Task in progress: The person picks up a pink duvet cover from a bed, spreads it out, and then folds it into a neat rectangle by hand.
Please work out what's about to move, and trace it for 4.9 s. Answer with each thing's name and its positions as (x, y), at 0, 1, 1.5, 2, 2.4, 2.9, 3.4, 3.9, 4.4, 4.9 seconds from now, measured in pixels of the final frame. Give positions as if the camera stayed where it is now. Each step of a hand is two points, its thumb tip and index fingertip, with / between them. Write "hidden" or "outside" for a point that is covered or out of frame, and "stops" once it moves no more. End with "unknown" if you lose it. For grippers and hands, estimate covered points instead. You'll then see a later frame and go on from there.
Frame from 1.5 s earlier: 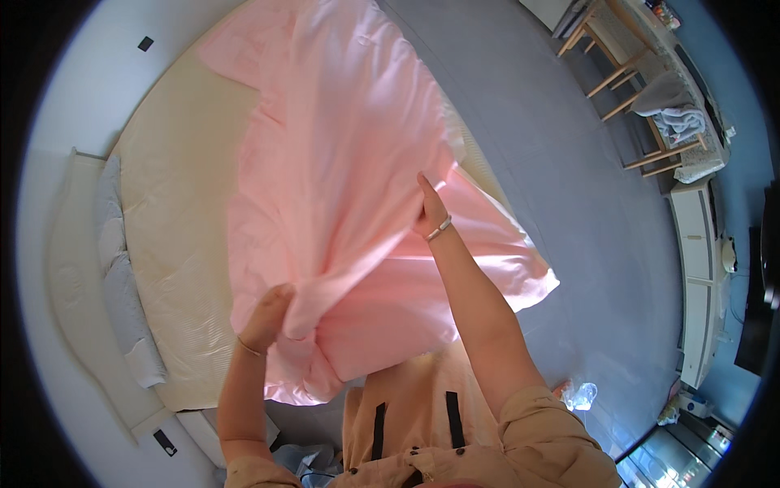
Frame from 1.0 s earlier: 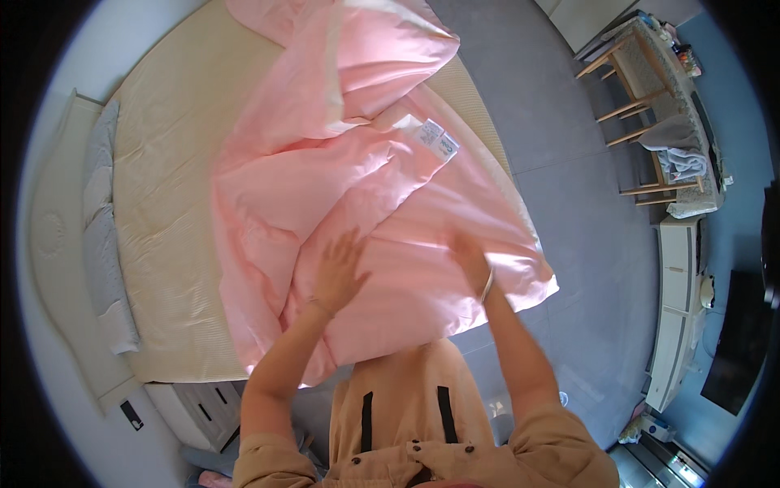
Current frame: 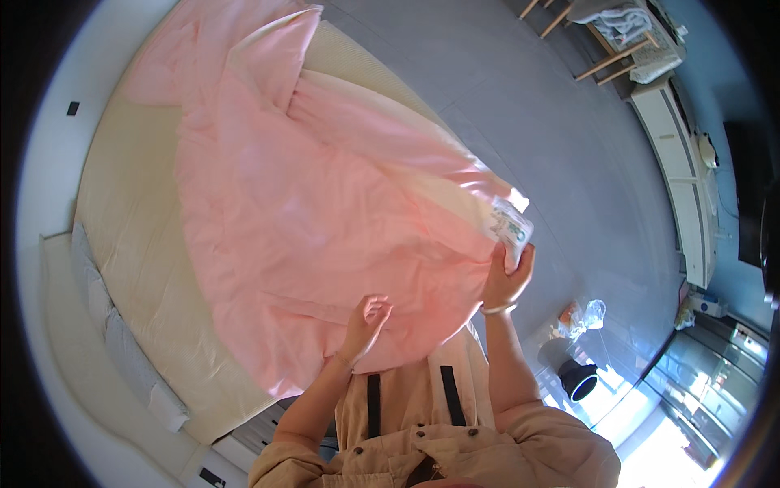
pink duvet cover: (311, 207) (341, 190) (342, 178) (359, 188) (345, 184) (339, 188) (339, 201) (326, 222) (330, 223) (328, 256)
left hand: (387, 309)/(385, 299) (484, 223)/(477, 223) (517, 206)/(519, 188) (521, 255)/(516, 246) (513, 249)/(499, 236) (498, 252)/(500, 254) (424, 272)/(417, 254) (285, 357)/(271, 360) (253, 330)/(254, 330) (282, 387)/(276, 387)
right hand: (487, 247)/(505, 232) (507, 240)/(506, 233) (509, 227)/(506, 218) (528, 274)/(525, 268) (519, 275)/(519, 269) (513, 262)/(512, 255) (537, 271)/(529, 271) (572, 261)/(561, 264) (583, 258)/(582, 269) (613, 243)/(616, 248)

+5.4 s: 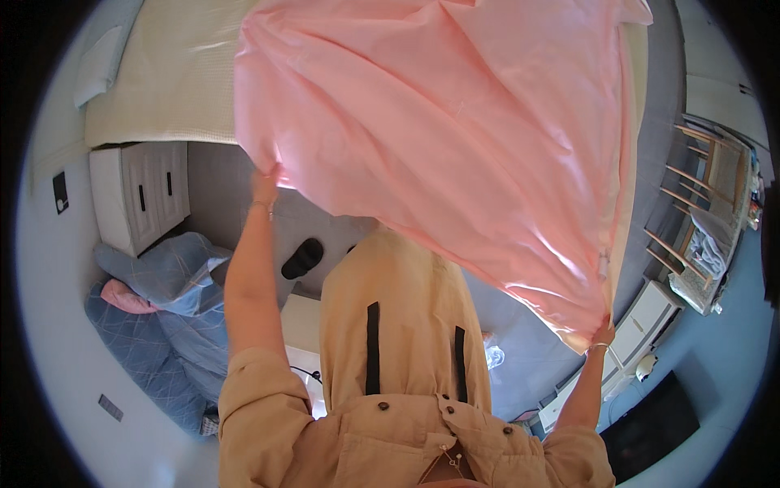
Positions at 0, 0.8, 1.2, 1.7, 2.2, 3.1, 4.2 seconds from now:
pink duvet cover: (445, 110) (459, 86) (515, 58) (515, 58) (515, 58) (515, 58) outside
left hand: (280, 168)/(276, 164) (329, 168)/(311, 142) (467, 248)/(472, 235) (586, 211)/(583, 198) (596, 261)/(589, 257) (644, 88)/(638, 90) unknown
right hand: (609, 312)/(601, 316) (544, 296)/(554, 294) (463, 350)/(462, 345) (538, 365)/(538, 361) (618, 317)/(615, 313) (705, 132)/(701, 126) unknown

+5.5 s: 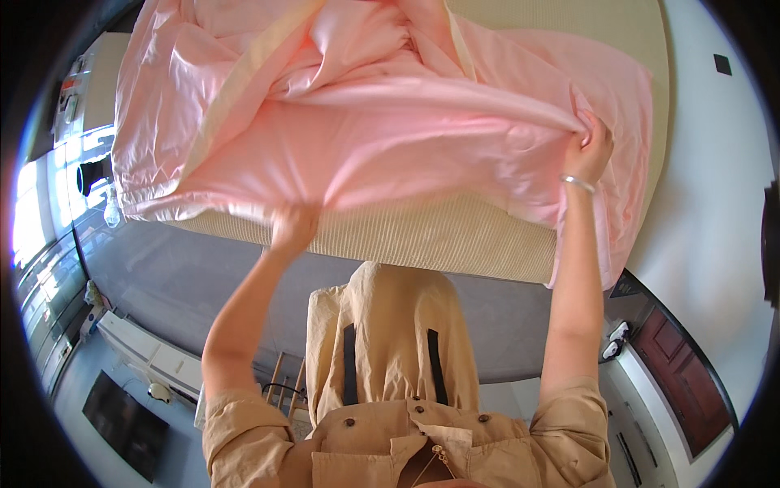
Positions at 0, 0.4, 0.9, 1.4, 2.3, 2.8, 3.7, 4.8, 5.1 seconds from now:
pink duvet cover: (378, 104) (384, 135) (403, 155) (388, 151) stops
left hand: (314, 213)/(314, 211) (292, 279)/(294, 280) (279, 287)/(279, 282) (456, 195)/(459, 185) (441, 174)/(443, 159) (455, 207)/(453, 206) (450, 235)/(448, 231) (387, 239)/(385, 239) (323, 229)/(325, 229)
right hand: (585, 132)/(589, 111) (488, 261)/(487, 266) (469, 332)/(471, 337) (500, 225)/(503, 220) (491, 268)/(493, 267) (509, 258)/(513, 258) (504, 252)/(509, 255) (499, 303)/(503, 304) (480, 303)/(485, 305)

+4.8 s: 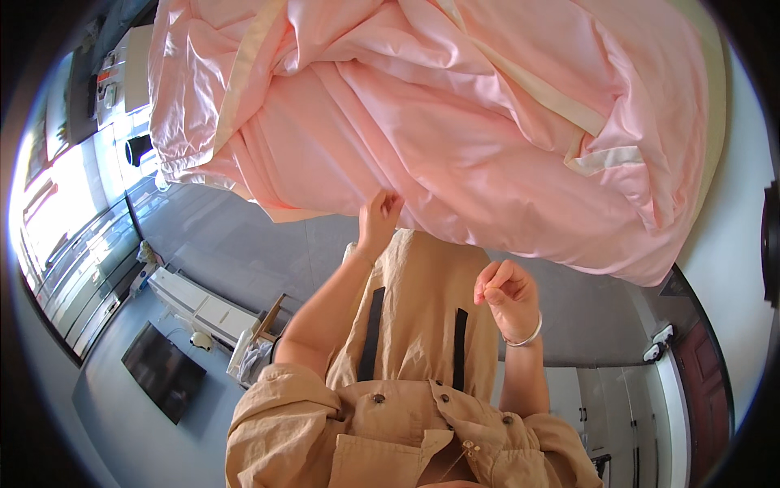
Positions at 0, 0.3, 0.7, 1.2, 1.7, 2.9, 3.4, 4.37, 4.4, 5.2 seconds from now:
left hand: (396, 201)/(394, 200) (333, 188)/(336, 187) (373, 179)/(382, 180) (388, 181)/(397, 181) (428, 197)/(430, 197) (464, 219)/(470, 237) (487, 271)/(474, 275) (220, 298)/(223, 296) (208, 304)/(208, 301) (153, 315)/(147, 308)
right hand: (490, 290)/(497, 292) (467, 286)/(475, 289) (404, 270)/(410, 270) (393, 265)/(398, 265) (407, 262)/(412, 261) (489, 272)/(492, 272) (508, 268)/(512, 267) (339, 310)/(333, 292) (322, 314)/(316, 296) (162, 292)/(165, 290)

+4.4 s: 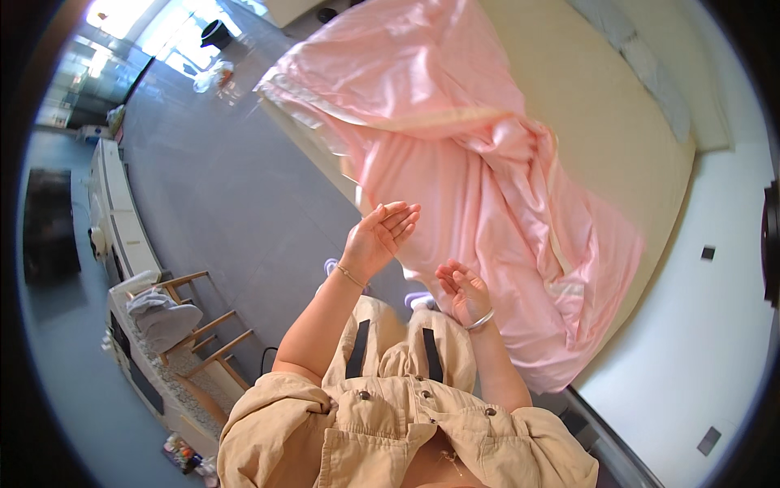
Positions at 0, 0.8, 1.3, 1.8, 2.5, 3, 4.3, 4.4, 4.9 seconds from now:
left hand: (383, 207)/(403, 206) (152, 157)/(159, 145) (135, 120)/(140, 110) (144, 79)/(150, 78) (135, 85)/(134, 88) (175, 77)/(179, 74) (379, 247)/(386, 243) (398, 257)/(403, 252) (504, 281)/(504, 276)
right hand: (456, 274)/(451, 263) (200, 151)/(199, 154) (162, 96)/(162, 101) (165, 58)/(165, 62) (156, 53)/(160, 54) (165, 67)/(165, 69) (295, 326)/(296, 323) (324, 352)/(324, 349) (517, 387)/(526, 387)

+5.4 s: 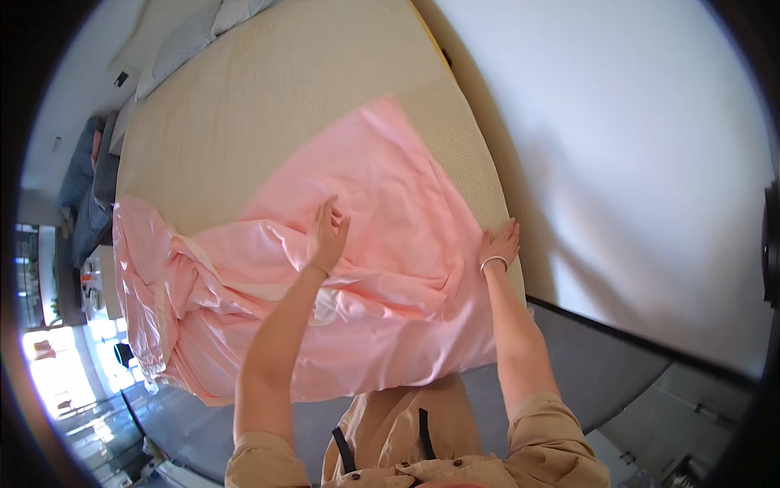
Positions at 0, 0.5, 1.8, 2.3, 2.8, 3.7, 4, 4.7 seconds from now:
pink duvet cover: (311, 281) (349, 232) (335, 234) (321, 255) (310, 268) (299, 272) (307, 283) (333, 289)
left hand: (347, 219)/(337, 198) (350, 125)/(333, 113) (287, 261)/(283, 236) (283, 300)/(284, 290) (306, 334)/(306, 329) (303, 333)/(305, 328) (300, 338)/(302, 336) (349, 417)/(347, 423)
right hand: (490, 231)/(514, 220) (481, 231)/(507, 217) (497, 244)/(516, 233) (502, 229)/(514, 217) (362, 247)/(347, 235) (437, 305)/(441, 309) (509, 420)/(516, 416) (400, 320)/(400, 316)

